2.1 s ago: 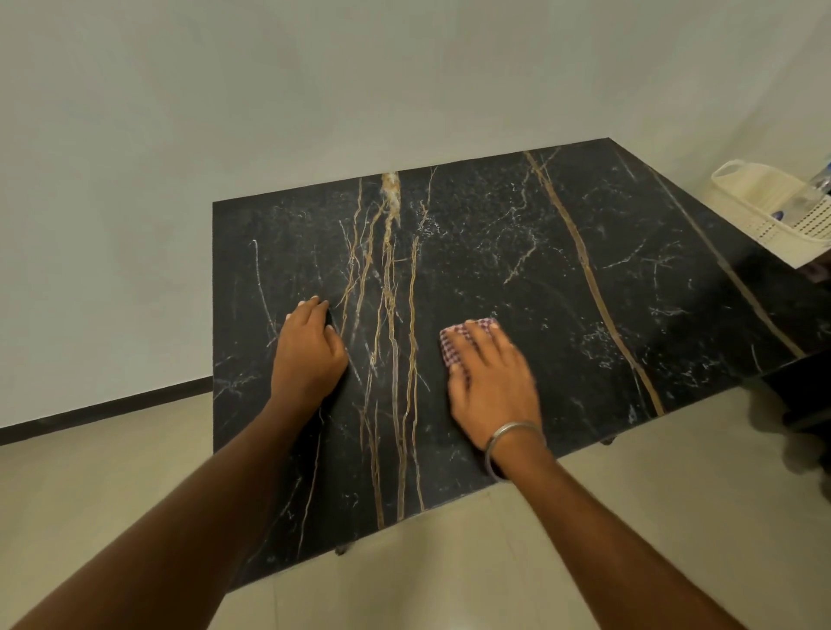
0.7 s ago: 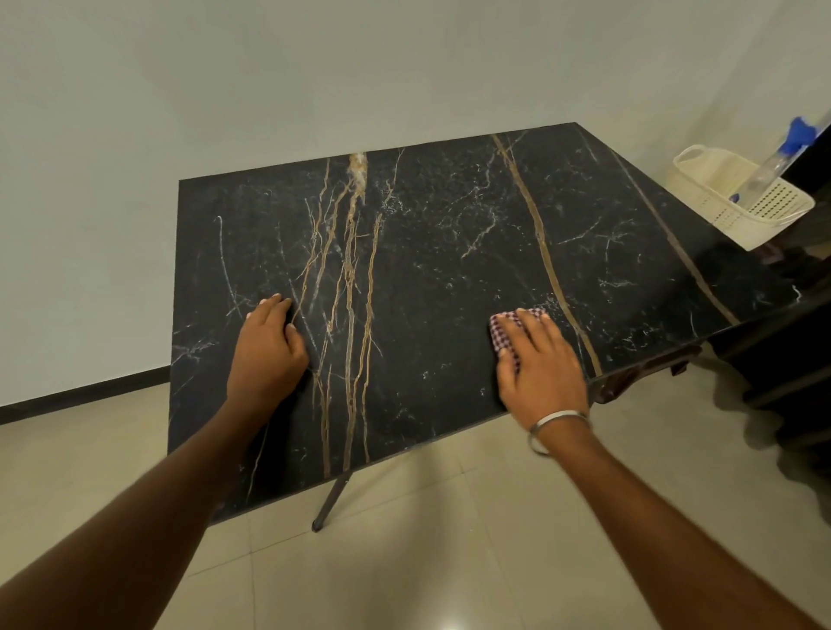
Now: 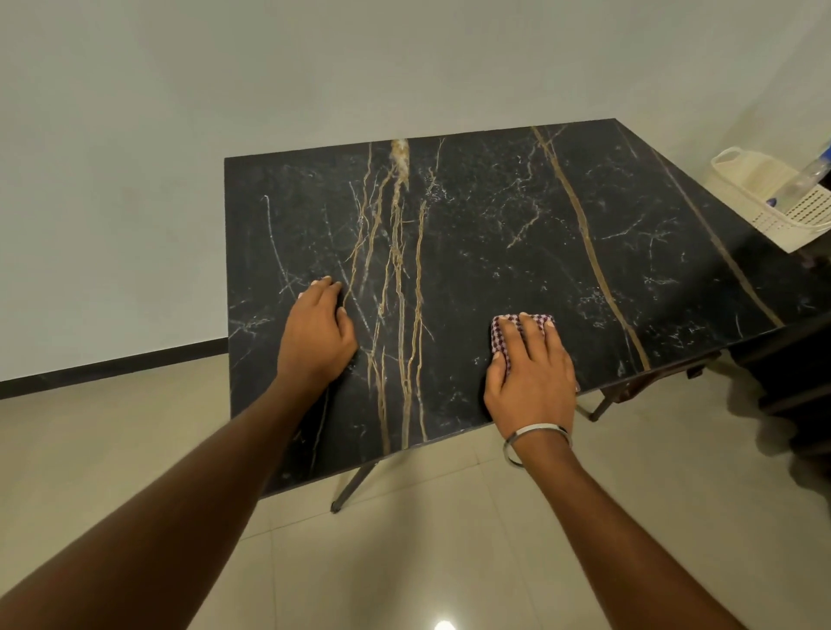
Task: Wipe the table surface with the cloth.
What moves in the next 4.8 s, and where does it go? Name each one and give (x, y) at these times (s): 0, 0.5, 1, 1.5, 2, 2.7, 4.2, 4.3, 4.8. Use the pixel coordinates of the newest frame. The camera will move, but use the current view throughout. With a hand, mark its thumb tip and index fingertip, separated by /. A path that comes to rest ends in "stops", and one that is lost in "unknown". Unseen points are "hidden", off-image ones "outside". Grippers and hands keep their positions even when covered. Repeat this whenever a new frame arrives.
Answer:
checkered cloth: (522, 339) (425, 356) (355, 364) (416, 335) (424, 311) (401, 288) (378, 239) (392, 234) (374, 226)
left hand: (343, 309)/(335, 282) (304, 306)/(297, 278) (288, 300)/(279, 273) (287, 299)/(278, 271) (286, 301)/(278, 272) (289, 300)/(278, 268) (291, 296)/(271, 260) stops
right hand: (497, 357)/(506, 321) (396, 376)/(409, 338) (326, 390)/(342, 350) (390, 356)/(403, 318) (403, 331)/(412, 295) (380, 307)/(388, 273) (366, 256)/(369, 228) (378, 251)/(384, 225) (361, 242)/(364, 216)

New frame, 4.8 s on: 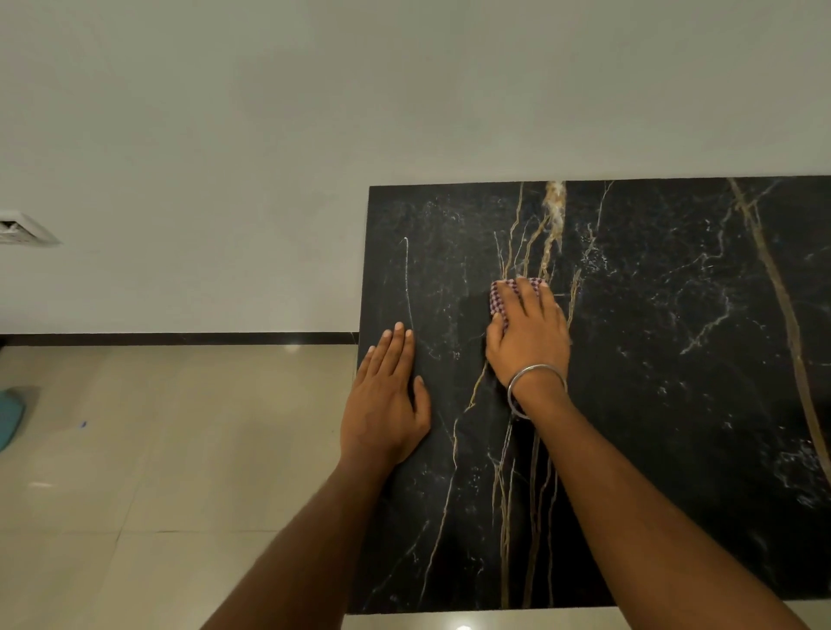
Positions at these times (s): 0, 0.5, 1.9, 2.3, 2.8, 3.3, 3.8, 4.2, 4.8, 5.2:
checkered cloth: (519, 300) (501, 284) (513, 235) (506, 222) (481, 211) (473, 197) (458, 184) (473, 182) (467, 187) (458, 206)
left hand: (421, 375)/(406, 327) (421, 363)/(410, 316) (411, 254)/(402, 223) (411, 252)/(401, 222) (412, 251)/(401, 219) (412, 250)/(402, 218) (412, 250)/(402, 217) (407, 248)/(394, 216) (397, 247)/(381, 216) (393, 249)/(382, 220)
right hand: (502, 317)/(509, 284) (484, 302)/(490, 268) (488, 249)/(500, 223) (488, 236)/(498, 211) (470, 222)/(479, 198) (456, 211)/(463, 187) (440, 198)/(447, 175) (449, 194)/(459, 172) (445, 201)/(455, 179) (444, 219)/(452, 195)

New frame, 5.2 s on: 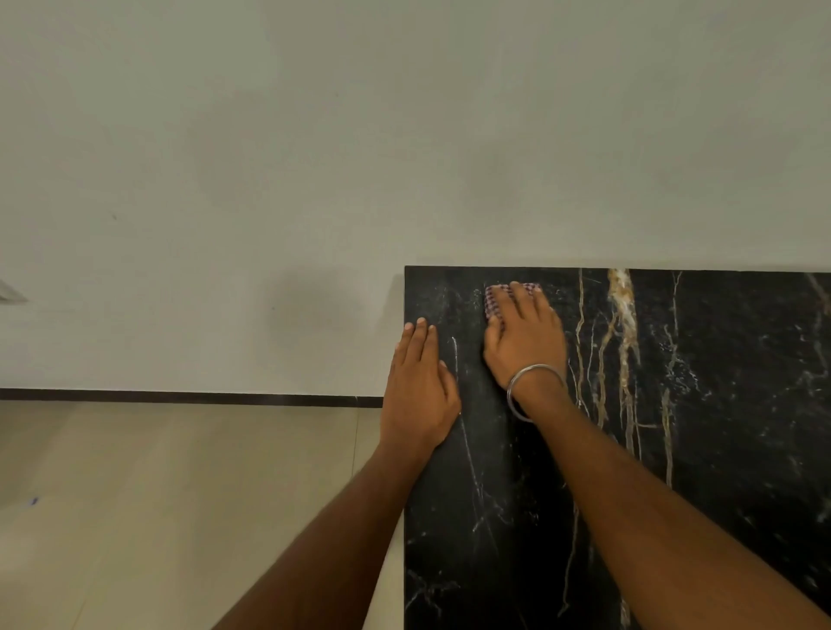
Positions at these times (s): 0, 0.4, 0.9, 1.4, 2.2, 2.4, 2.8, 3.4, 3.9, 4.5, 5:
checkered cloth: (515, 303) (491, 341) (494, 392) (534, 419) (520, 506) (565, 523) (553, 560) outside outside outside outside
left hand: (443, 360)/(427, 320) (444, 368)/(428, 327) (439, 398)/(427, 355) (436, 408)/(427, 366) (436, 471)/(425, 423) (437, 496)/(424, 444) (435, 533)/(422, 475) (435, 592)/(422, 525) outside/(421, 562) outside/(416, 595) outside/(402, 590)
right hand: (499, 319)/(506, 288) (470, 360)/(477, 323) (466, 414)/(476, 371) (502, 441)/(514, 396) (506, 538)/(515, 478) (530, 549)/(543, 491) (528, 593)/(539, 526) outside/(555, 592) outside outside outside

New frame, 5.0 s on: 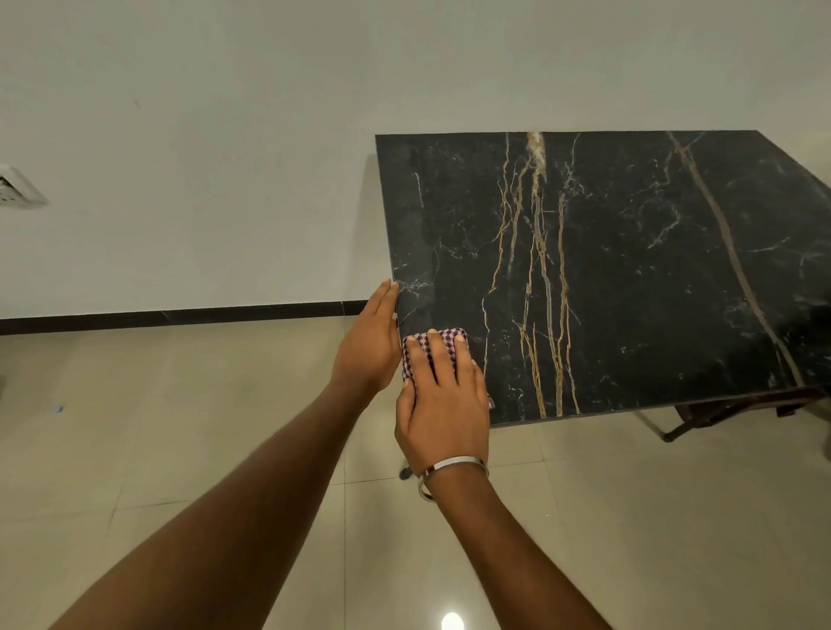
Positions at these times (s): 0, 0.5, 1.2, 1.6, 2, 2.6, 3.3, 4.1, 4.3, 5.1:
checkered cloth: (438, 356) (427, 315) (417, 256) (412, 221) (408, 196) (400, 158) (394, 131) (446, 150) (429, 166) (438, 249)
left hand: (402, 314)/(393, 280) (408, 289)/(389, 259) (385, 222)/(389, 218) (382, 200)/(389, 202) (379, 180)/(392, 192) (375, 151)/(385, 157) (371, 132)/(382, 141) (384, 147)/(382, 147) (384, 152)/(383, 154) (402, 208)/(392, 202)
right hand: (406, 380)/(420, 341) (401, 336)/(411, 301) (394, 269)/(401, 248) (393, 233)/(398, 214) (389, 211)/(394, 189) (381, 177)/(386, 150) (381, 145)/(382, 122) (431, 165)/(436, 144) (415, 182)/(419, 157) (418, 270)/(427, 240)

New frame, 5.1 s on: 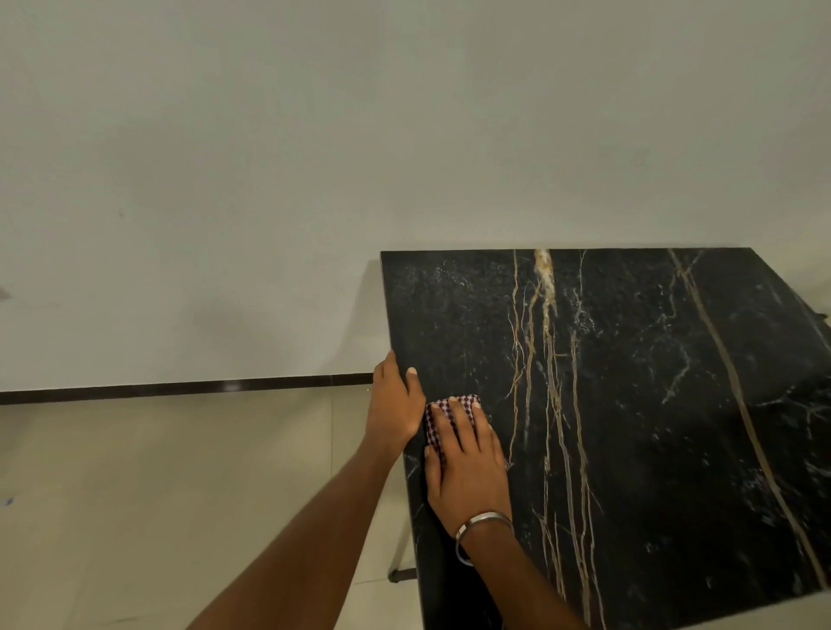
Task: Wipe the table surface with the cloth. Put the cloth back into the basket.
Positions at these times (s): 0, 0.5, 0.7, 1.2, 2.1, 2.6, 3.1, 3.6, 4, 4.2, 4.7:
checkered cloth: (453, 421) (475, 464) (489, 503) (518, 602) outside outside outside outside outside outside outside
left hand: (413, 366)/(402, 348) (442, 435)/(416, 406) (461, 476)/(448, 450) (500, 556)/(490, 531) outside/(611, 592) outside outside outside outside outside outside
right hand: (432, 448)/(440, 406) (448, 504)/(455, 451) (463, 548)/(471, 486) outside/(498, 560) outside/(640, 629) outside outside outside outside outside outside

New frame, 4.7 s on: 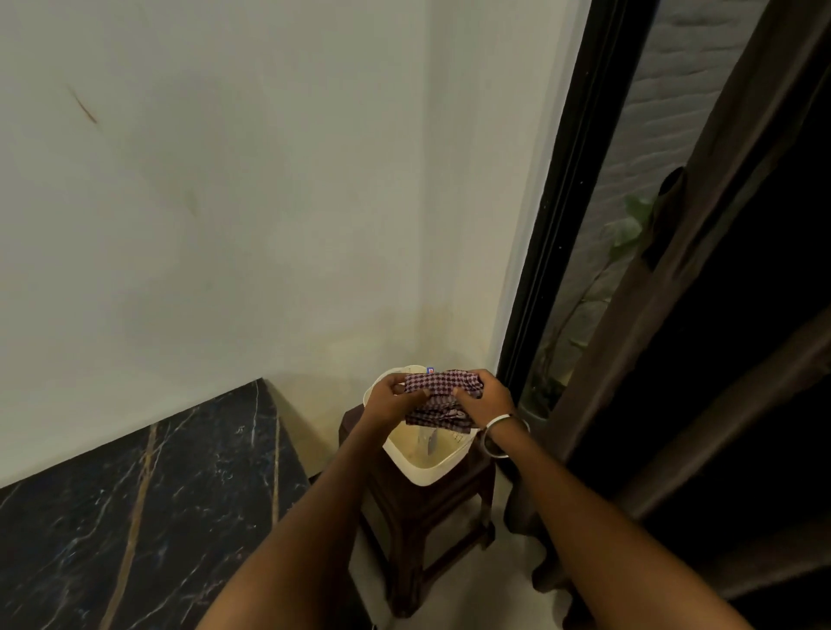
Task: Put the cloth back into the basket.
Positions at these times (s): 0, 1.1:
checkered cloth: (441, 397) (416, 352)
left hand: (431, 393)/(418, 381) (402, 358)/(391, 354)
right hand: (457, 387)/(467, 376) (429, 343)/(426, 337)

